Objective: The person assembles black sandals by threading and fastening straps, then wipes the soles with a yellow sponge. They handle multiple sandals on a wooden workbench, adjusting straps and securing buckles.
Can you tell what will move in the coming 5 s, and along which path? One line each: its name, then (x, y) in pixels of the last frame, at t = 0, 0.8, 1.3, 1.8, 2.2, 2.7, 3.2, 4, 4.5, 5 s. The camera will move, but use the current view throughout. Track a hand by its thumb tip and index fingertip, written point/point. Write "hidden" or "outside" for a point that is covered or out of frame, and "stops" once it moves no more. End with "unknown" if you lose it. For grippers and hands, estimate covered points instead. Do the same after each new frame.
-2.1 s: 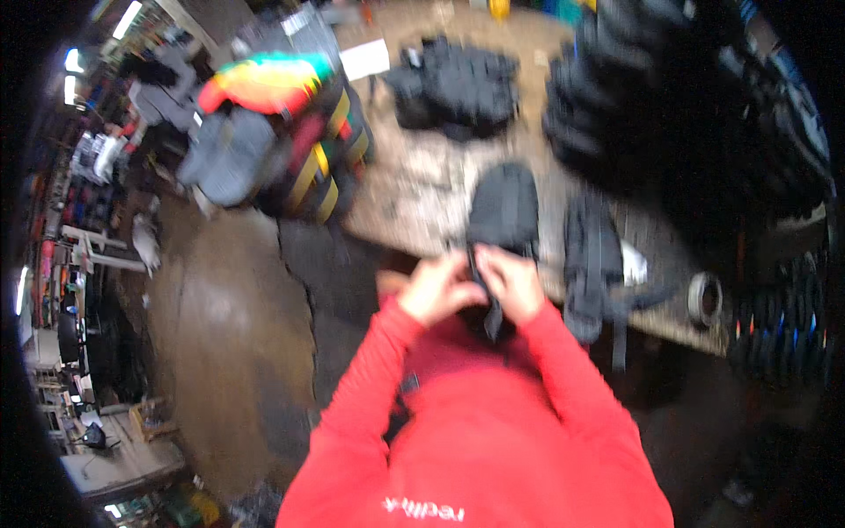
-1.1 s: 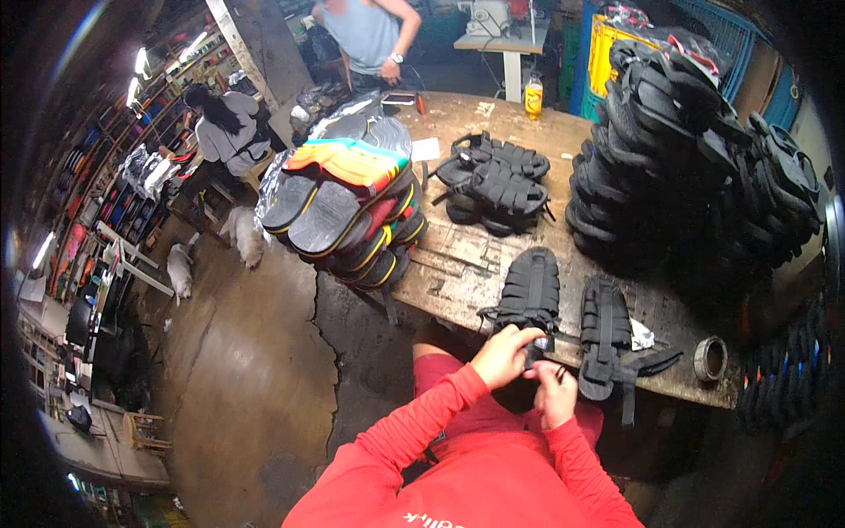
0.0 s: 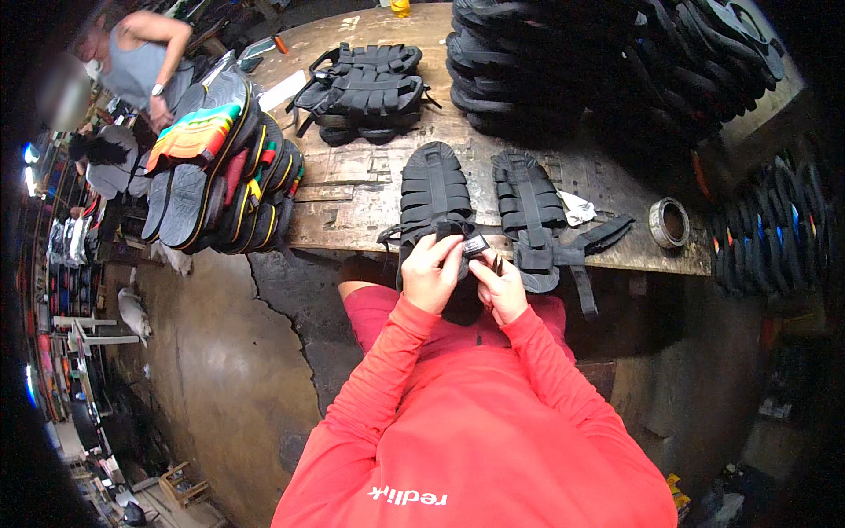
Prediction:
black strapped sandal: (434, 207) (419, 194) (419, 192) (422, 194) (420, 191) (419, 192) (396, 183) (401, 186) (406, 187) (412, 187)
small dark thread snips: (498, 265) (464, 257) (475, 248) (485, 239) (484, 243) (486, 231) (499, 282) hidden hidden hidden
left hand: (460, 248)/(459, 233) (445, 232)/(440, 214) (428, 223)/(424, 222) (457, 245)/(455, 237) (455, 244)/(449, 239) (458, 246)/(459, 226) (458, 305)/(456, 269) (390, 235)/(382, 222) (384, 252)/(375, 232) (596, 241)/(602, 201)
right hand: (472, 266)/(469, 252) (441, 268)/(440, 254) (448, 242)/(459, 243) (465, 240)/(467, 237) (466, 244)/(468, 227) (469, 243)/(470, 240) (475, 288)/(470, 280) (431, 240)/(438, 224) (456, 246)/(454, 226) (613, 261)/(609, 264)

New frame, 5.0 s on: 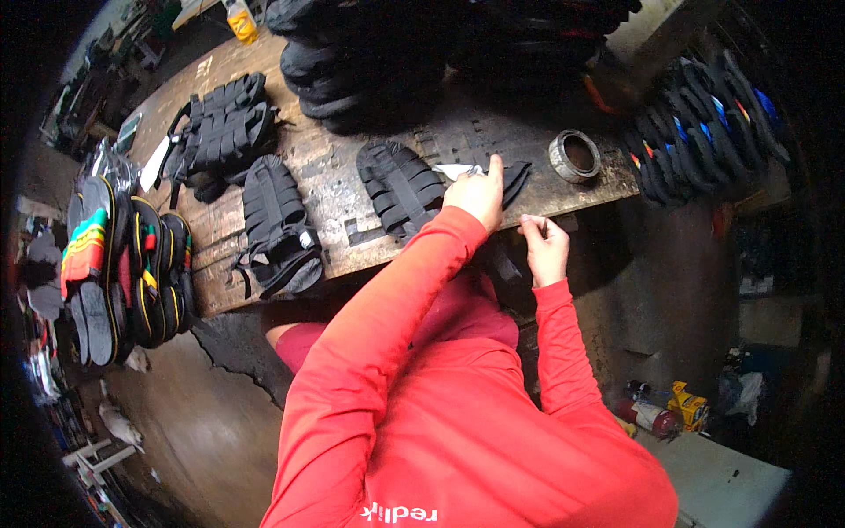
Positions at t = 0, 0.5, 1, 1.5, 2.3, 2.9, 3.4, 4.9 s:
black strapped sandal: (412, 201) (404, 221) (397, 220) (398, 219) (395, 218) (398, 236) (403, 220) (391, 209)
small dark thread snips: hidden hidden hidden hidden hidden (610, 213) (611, 182) hidden
left hand: (497, 203)/(490, 160) (356, 285)/(331, 218) (405, 296)/(410, 257) (400, 296)/(393, 275) (400, 281)/(389, 265) (422, 219)/(438, 162) (449, 274)/(459, 246) (392, 230)/(384, 221)
right hand: (524, 216)/(521, 220) (428, 259)/(428, 238) (434, 281)/(430, 259) (433, 284)/(430, 265) (437, 285)/(438, 239) (596, 182)/(586, 160) (598, 146)/(594, 140) (433, 232)/(421, 212)

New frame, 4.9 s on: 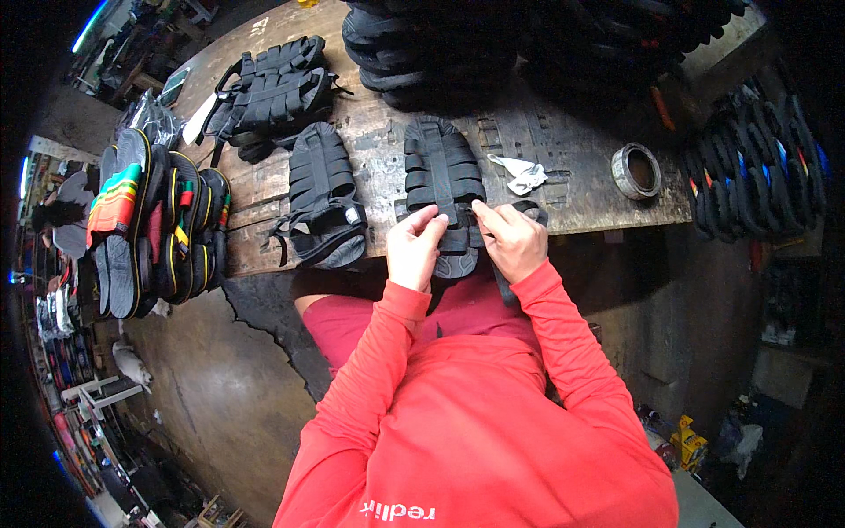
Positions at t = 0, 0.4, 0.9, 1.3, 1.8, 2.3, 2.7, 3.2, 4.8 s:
black strapped sandal: (444, 194) (443, 194) (443, 195) (444, 193) (449, 212) (447, 210) (444, 212) (437, 213) (444, 207)
left hand: (443, 217)/(435, 205) (441, 213)/(442, 215) (446, 214)/(442, 221) (438, 208)/(440, 215) (459, 236)/(456, 226) (439, 229)/(435, 219) (441, 247)/(431, 221) (422, 243)/(429, 222) (411, 265)/(403, 247)
right hand: (484, 225)/(476, 203) (480, 224)/(475, 210) (479, 221)/(480, 206) (477, 220)/(481, 204) (488, 224)/(488, 207) (481, 232)/(473, 216) (459, 248)/(462, 214) (447, 235)/(448, 215) (432, 254)/(430, 253)

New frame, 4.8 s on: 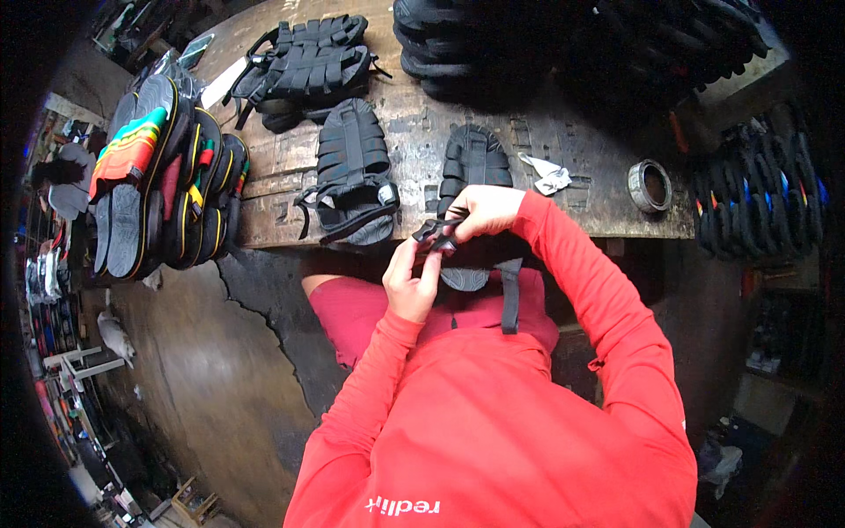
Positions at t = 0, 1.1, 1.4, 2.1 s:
left hand: (435, 252)/(429, 233) (442, 224)/(445, 219) (450, 242)/(443, 226) (446, 230)/(444, 223)
right hand: (456, 243)/(453, 242) (485, 229)/(485, 217) (478, 225)/(486, 214) (487, 228)/(479, 209)

